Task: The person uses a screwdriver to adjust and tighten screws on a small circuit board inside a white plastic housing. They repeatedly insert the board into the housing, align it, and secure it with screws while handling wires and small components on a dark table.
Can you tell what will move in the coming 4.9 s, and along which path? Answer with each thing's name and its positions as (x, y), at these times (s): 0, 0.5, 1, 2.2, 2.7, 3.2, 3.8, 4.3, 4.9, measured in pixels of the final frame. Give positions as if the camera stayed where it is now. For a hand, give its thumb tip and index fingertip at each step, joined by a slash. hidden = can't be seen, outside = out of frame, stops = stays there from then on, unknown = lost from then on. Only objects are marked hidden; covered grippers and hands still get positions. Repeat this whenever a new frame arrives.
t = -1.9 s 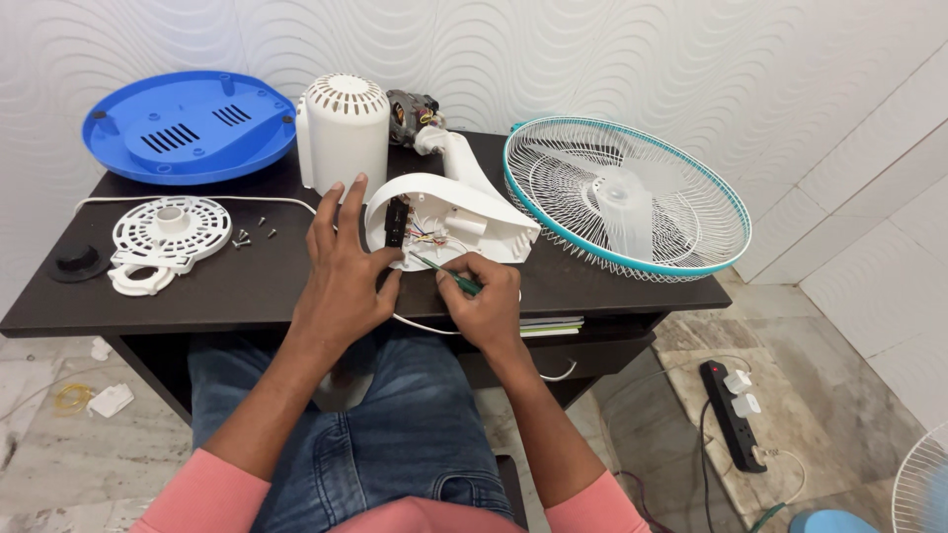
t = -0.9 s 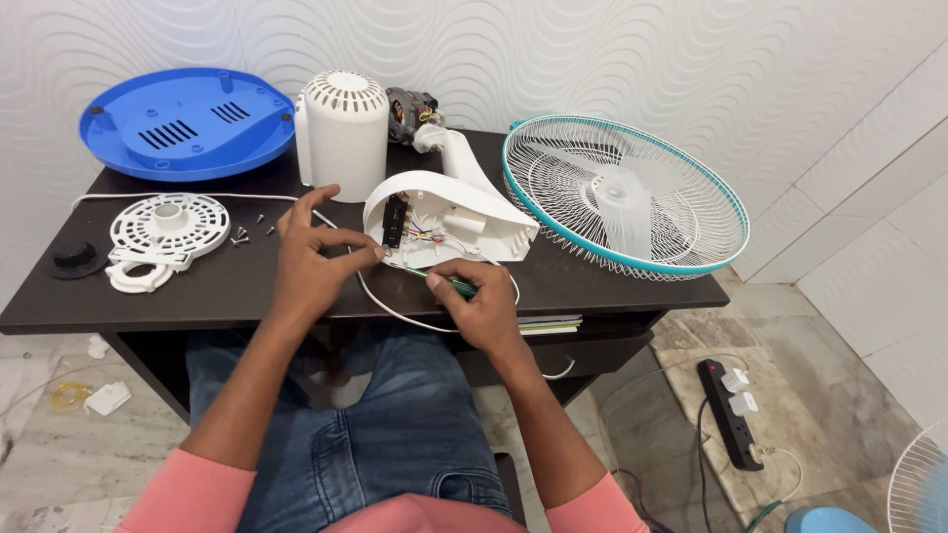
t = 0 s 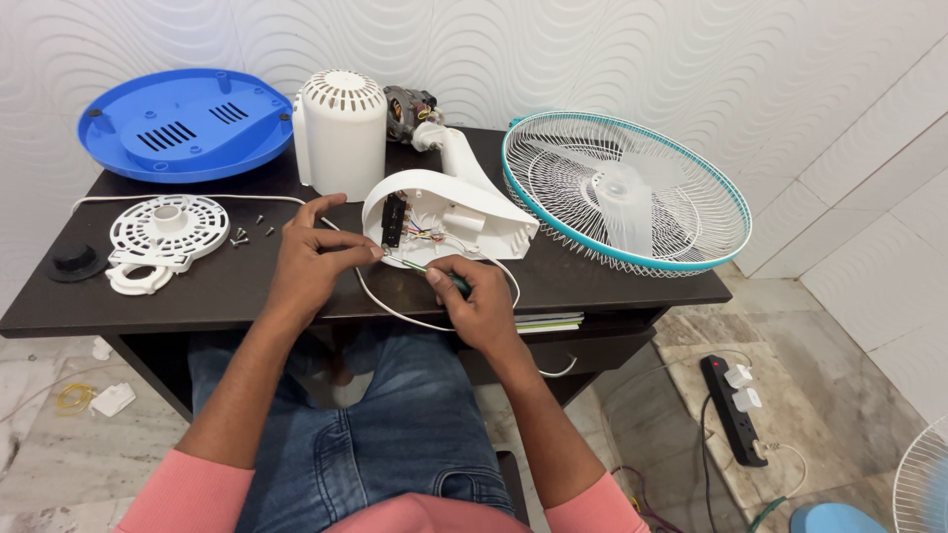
green-handled screwdriver: (436, 274) (435, 276) (438, 279) (558, 243) (554, 257) (540, 266) (456, 248) (446, 252) (437, 246)
small metal screw: (384, 255) (384, 255) hidden (494, 283) (494, 283) (504, 269) (421, 268) hidden hidden
left hand: (373, 258)/(374, 243) (371, 258)/(373, 242) (386, 255)/(383, 241) (434, 291)/(437, 284) (479, 287)/(490, 275) (487, 288)/(478, 284) (410, 277)/(414, 263) (368, 258)/(373, 232) (398, 261)/(393, 148)
right hand: (429, 273)/(427, 275) (429, 272)/(428, 272) (430, 274)/(431, 271) (535, 238)/(539, 262) (527, 260)/(530, 265) (509, 267)/(511, 268) (427, 264)/(428, 277) (411, 266)/(410, 268) (415, 259)/(417, 262)

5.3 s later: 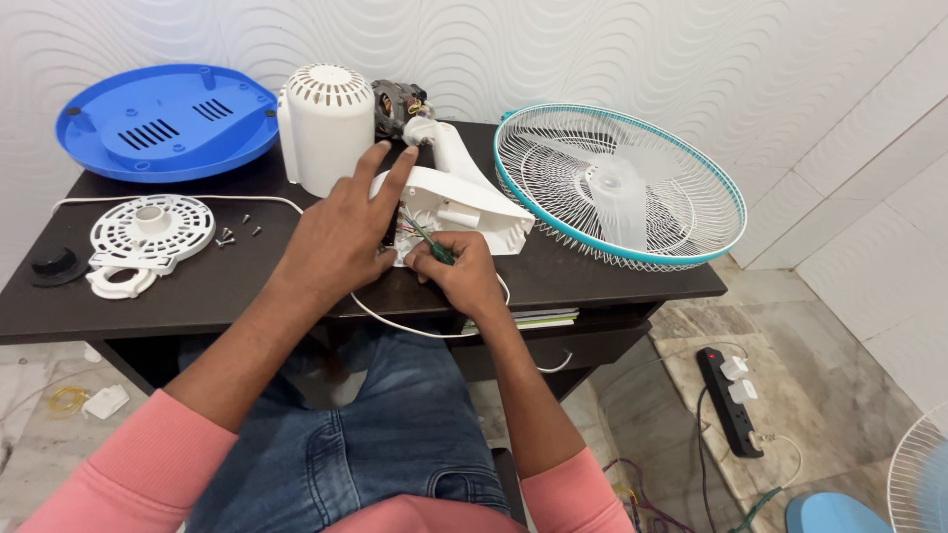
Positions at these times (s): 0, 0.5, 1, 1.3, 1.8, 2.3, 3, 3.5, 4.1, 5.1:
green-handled screwdriver: (431, 243) (426, 245) (418, 249) (413, 253) stops
left hand: (392, 256)/(408, 147) (406, 256)/(400, 159) (394, 234)/(389, 180) (398, 234)/(384, 184) (409, 235)/(383, 183) (412, 234)/(386, 181) (415, 238)/(387, 190) stops

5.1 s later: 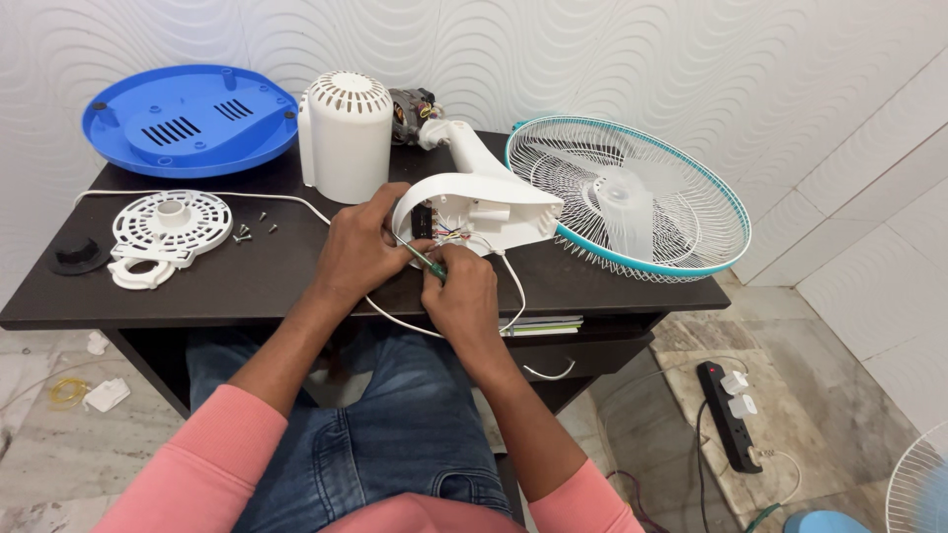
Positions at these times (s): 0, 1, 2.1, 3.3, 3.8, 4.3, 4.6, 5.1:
green-handled screwdriver: (424, 259) (450, 289) (432, 280) stops
right hand: (431, 265)/(434, 261) (446, 294)/(454, 285) (429, 292)/(443, 295) (434, 288)/(445, 294) (438, 284)/(453, 294) (443, 290)/(459, 272) (441, 288)/(450, 285) (440, 286)/(447, 292)

